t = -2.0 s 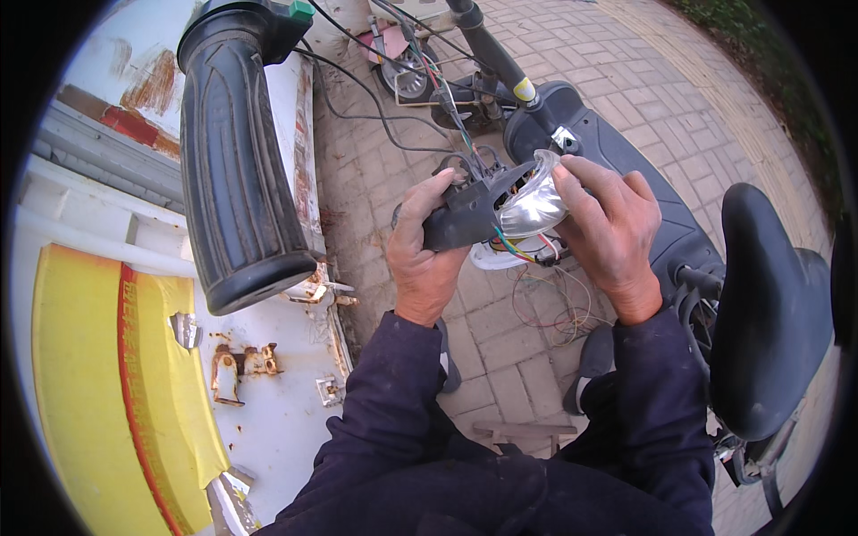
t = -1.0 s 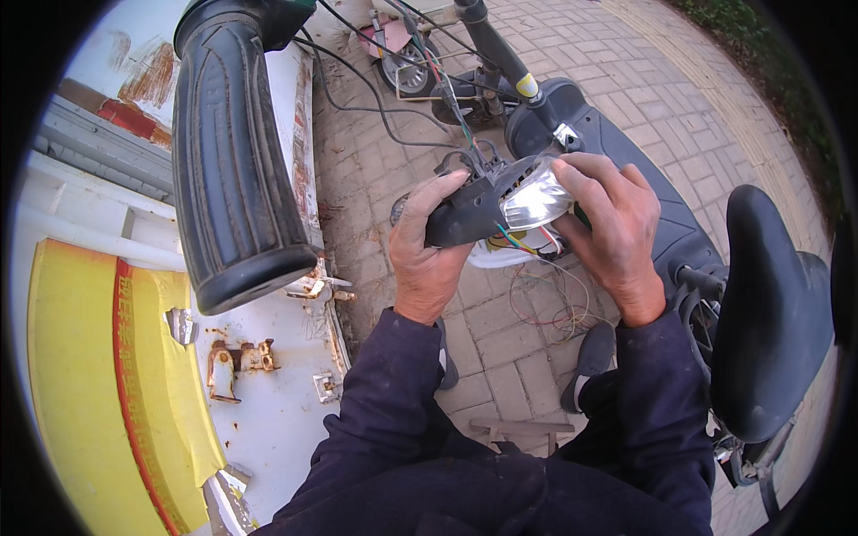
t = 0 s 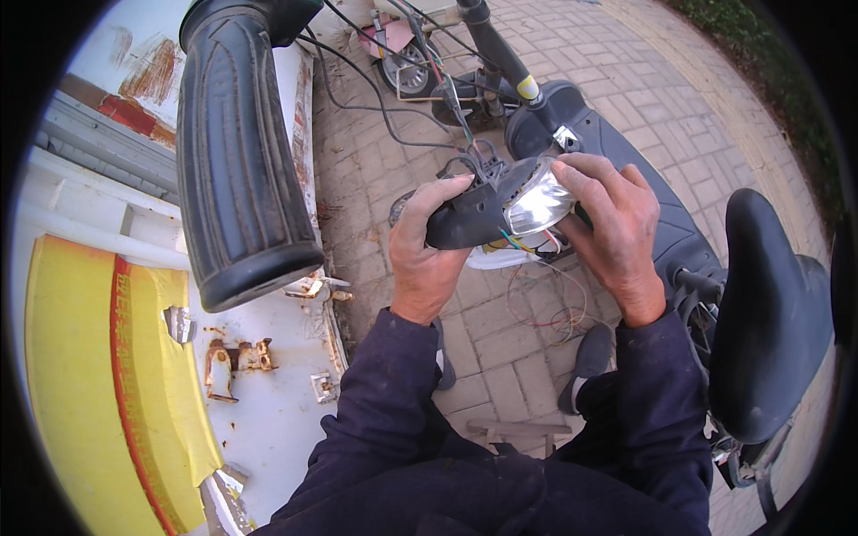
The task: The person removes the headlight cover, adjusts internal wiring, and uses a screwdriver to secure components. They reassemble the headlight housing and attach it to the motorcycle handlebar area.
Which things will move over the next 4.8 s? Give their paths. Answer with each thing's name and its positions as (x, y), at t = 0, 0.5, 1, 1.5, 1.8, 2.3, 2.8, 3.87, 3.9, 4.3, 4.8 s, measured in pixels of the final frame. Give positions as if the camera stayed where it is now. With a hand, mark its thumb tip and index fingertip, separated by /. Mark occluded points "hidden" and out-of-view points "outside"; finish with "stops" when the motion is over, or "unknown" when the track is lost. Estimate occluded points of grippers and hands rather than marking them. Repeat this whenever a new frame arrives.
black plastic headlight housing: (469, 217) (472, 219) (466, 208) (463, 196) (477, 184) (493, 189) (492, 194) (472, 172) stops
chrome headlight reflector: (538, 201) (539, 200) (529, 191) (518, 150) (549, 142) (569, 140) (567, 141) (540, 149) (540, 150) (523, 155) (533, 156)
white oval cover with circuit board: (507, 257) (508, 256) (507, 254) (520, 278) (528, 292) (540, 295) (535, 295) (534, 252) (532, 251) (527, 246) (526, 276)
screwdriver with round green handle: hidden hidden (577, 209) (593, 209) (602, 209) (619, 209) (619, 207) (607, 181) (606, 182) hidden hidden
left hand: (490, 227)/(461, 180) (489, 227)/(462, 182) (480, 223)/(451, 171) (462, 171)/(453, 133) (472, 148)/(478, 135) (490, 147)/(498, 142) (492, 148)/(499, 141) (528, 196)/(489, 134) (528, 195)/(489, 134) (515, 194)/(482, 135) (504, 179)/(474, 131)
right hand: (559, 208)/(555, 167) (556, 206)/(555, 166) (554, 200)/(542, 161) (543, 171)/(537, 138) (568, 161)/(552, 143) (575, 165)/(565, 132) (570, 166)/(561, 133) (574, 169)/(560, 128) (574, 170)/(560, 128) (567, 172)/(548, 128) (549, 180)/(551, 140)

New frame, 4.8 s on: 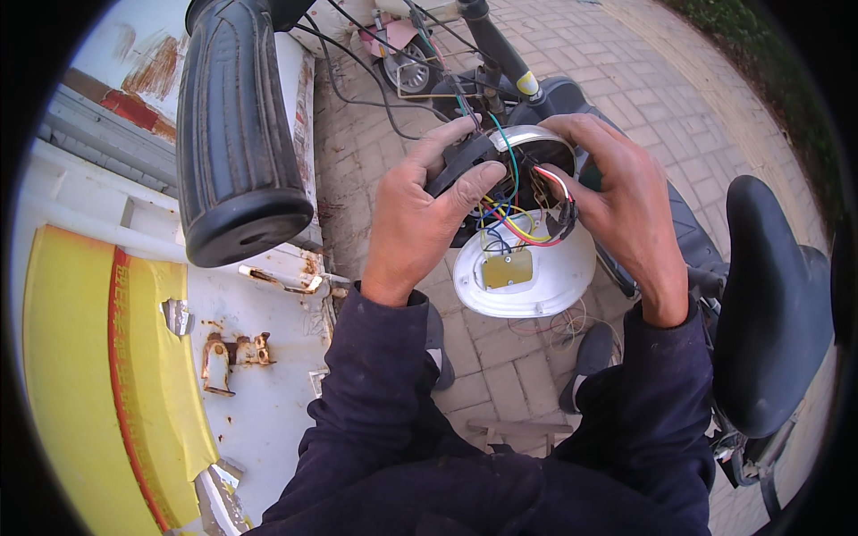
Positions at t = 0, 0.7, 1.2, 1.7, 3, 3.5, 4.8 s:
black plastic headlight housing: (469, 163) (463, 167) (472, 169) (470, 169) (476, 190) stops
chrome headlight reflector: (531, 145) (529, 153) (529, 155) (521, 157) (497, 150) (498, 145) (492, 143)
white oval cover with circuit board: (526, 265) (510, 270) (510, 253) (519, 260) (515, 261) (514, 268) (507, 265)
left hand: (502, 166)/(473, 122) (500, 177)/(452, 113) (495, 188)/(476, 124) (503, 184)/(492, 131) (477, 165)/(472, 141) (476, 157)/(471, 143) (464, 157)/(459, 145)
right hand: (547, 168)/(549, 129) (540, 186)/(527, 137) (539, 180)/(527, 131) (542, 182)/(528, 136) (523, 165)/(508, 126) (513, 166)/(515, 137) (508, 166)/(503, 138)

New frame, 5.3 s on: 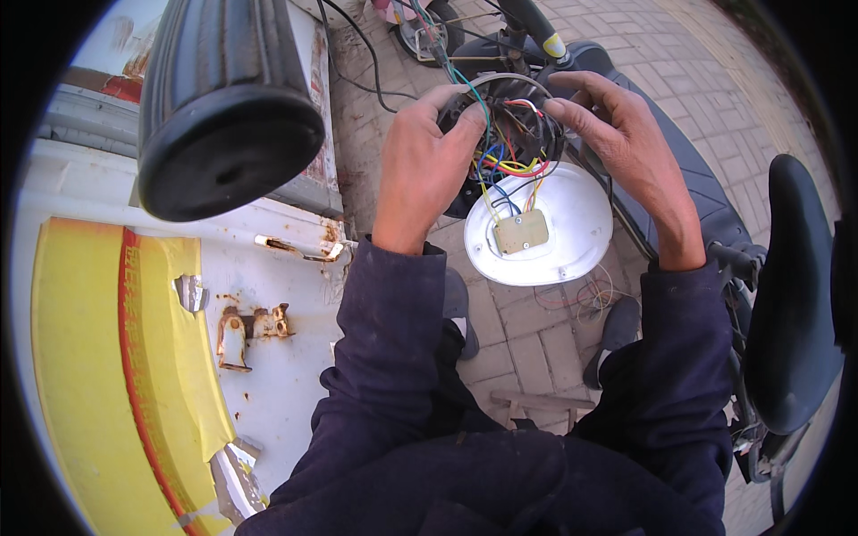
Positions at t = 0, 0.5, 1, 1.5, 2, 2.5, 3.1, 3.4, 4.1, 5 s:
black plastic headlight housing: (493, 147) (491, 148) (507, 145) (516, 145) (518, 144) (526, 140) stops
chrome headlight reflector: (512, 96) (508, 96) (520, 93) (525, 90) (527, 88) (544, 95) (551, 105) hidden hidden hidden
screwdriver with round green handle: hidden (711, 112) (619, 100) (597, 100) (595, 101) (595, 103) (590, 110) (598, 108) (612, 97) (596, 113)
left hand: (481, 107)/(479, 101) (480, 107)/(474, 99) (494, 108)/(484, 101) (500, 110)/(484, 97) (496, 112)/(482, 97) (501, 109)/(487, 95) stops
right hand: (553, 105)/(558, 89) (744, 59)/(717, 46) (676, 57)/(642, 57) (645, 53)/(623, 62) (645, 45)/(619, 62) (632, 46)/(626, 63) (593, 61)/(604, 68) (592, 56)/(600, 71) (580, 109)/(593, 53) (568, 125)/(594, 68)

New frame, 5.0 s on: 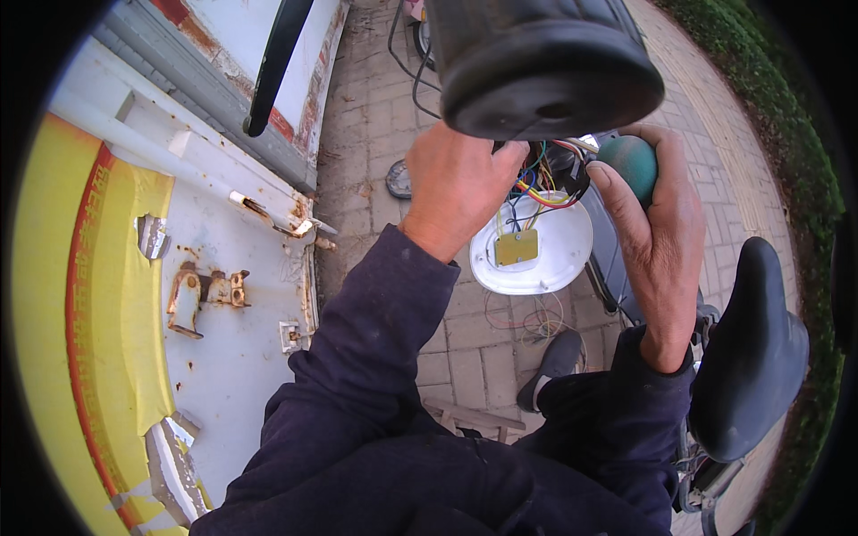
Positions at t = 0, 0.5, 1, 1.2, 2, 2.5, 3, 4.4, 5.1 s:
black plastic headlight housing: (544, 168) (542, 166) (542, 167) (541, 167) (541, 168) (544, 172) (542, 171) (529, 166) (527, 174)
white oval cover with circuit board: (531, 244) (529, 243) (529, 244) (529, 244) (529, 244) (530, 240) (533, 239) (531, 236) (531, 227)
screwdriver with round green handle: (621, 166) (624, 161) (618, 169) (620, 170) (618, 169) (624, 172) (615, 174) (614, 175) (607, 182)
right hand: (597, 169)/(629, 128) (598, 164)/(636, 141) (583, 176)/(618, 143) (591, 165)/(624, 133) (601, 157)/(620, 158) (596, 163)/(620, 151) (583, 173)/(613, 146) (589, 173)/(616, 139) (607, 169)/(609, 166)

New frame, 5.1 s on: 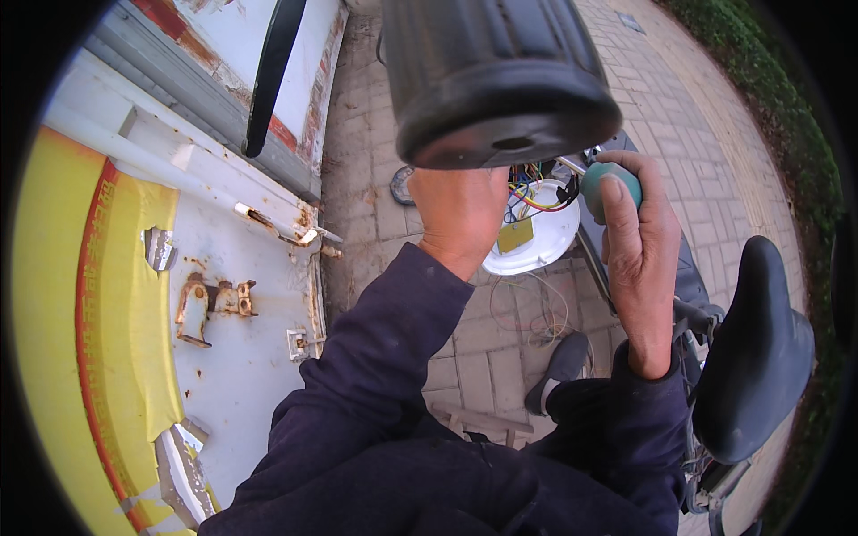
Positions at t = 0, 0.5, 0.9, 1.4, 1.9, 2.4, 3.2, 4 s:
black plastic headlight housing: (526, 180) (529, 179) (509, 162) (498, 164) (496, 161) (496, 159) (503, 158) (506, 160)
screwdriver with round green handle: (603, 186) (603, 192) (591, 184) (587, 181) (590, 174) (583, 174) (593, 180) (590, 182)
right hand: (602, 173)/(606, 169) (574, 194)/(606, 156) (566, 192)/(605, 146) (568, 187)/(589, 160) (581, 173)/(594, 151) (563, 188)/(593, 149) (571, 178)/(606, 144) (586, 174)/(590, 164)

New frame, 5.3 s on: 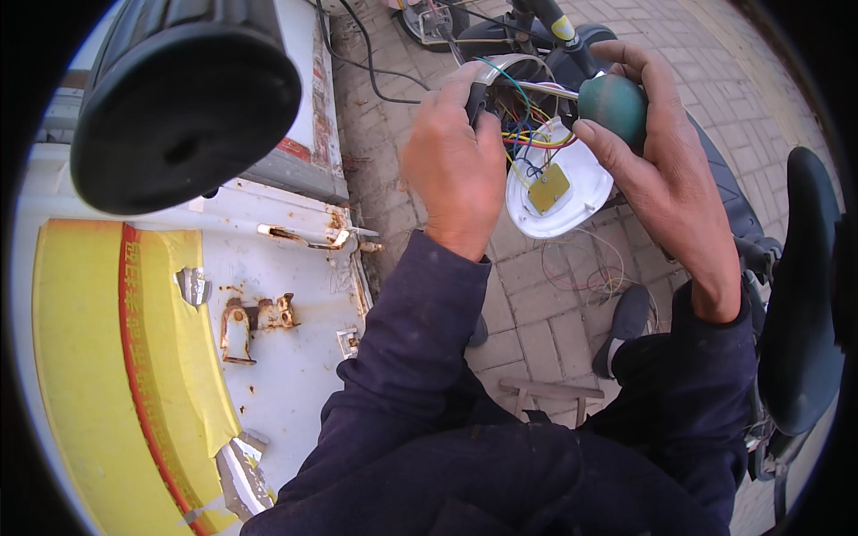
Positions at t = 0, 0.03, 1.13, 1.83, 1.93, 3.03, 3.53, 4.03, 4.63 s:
black plastic headlight housing: (499, 113) (501, 113) (498, 115) (496, 114) (497, 113) (500, 116) (507, 117) (469, 122) (447, 125)
chrome headlight reflector: (516, 72) (518, 72) (515, 73) (514, 74) (514, 73) (518, 73) (521, 75) (490, 62) (465, 65)
white oval cover with circuit board: (559, 184) (560, 185) (558, 184) (555, 187) (555, 186) (550, 193) (556, 185) (558, 163) (548, 162)
screwdriver with round green handle: (603, 107) (605, 106) (600, 106) (587, 111) (590, 112) (584, 139) (606, 120) (692, 130) hidden
left hand: (481, 116)/(471, 66) (483, 116)/(474, 67) (481, 119)/(470, 69) (479, 116)/(472, 67) (480, 117)/(473, 69) (483, 117)/(476, 67) (484, 120)/(485, 71) (449, 99)/(441, 72) (429, 100)/(415, 76)
right hand: (564, 120)/(589, 67) (565, 120)/(588, 67) (566, 133)/(582, 53) (572, 134)/(569, 60) (570, 126)/(583, 68) (554, 137)/(571, 88) (569, 110)/(576, 109) (675, 107)/(666, 108) (619, 139)/(601, 127)

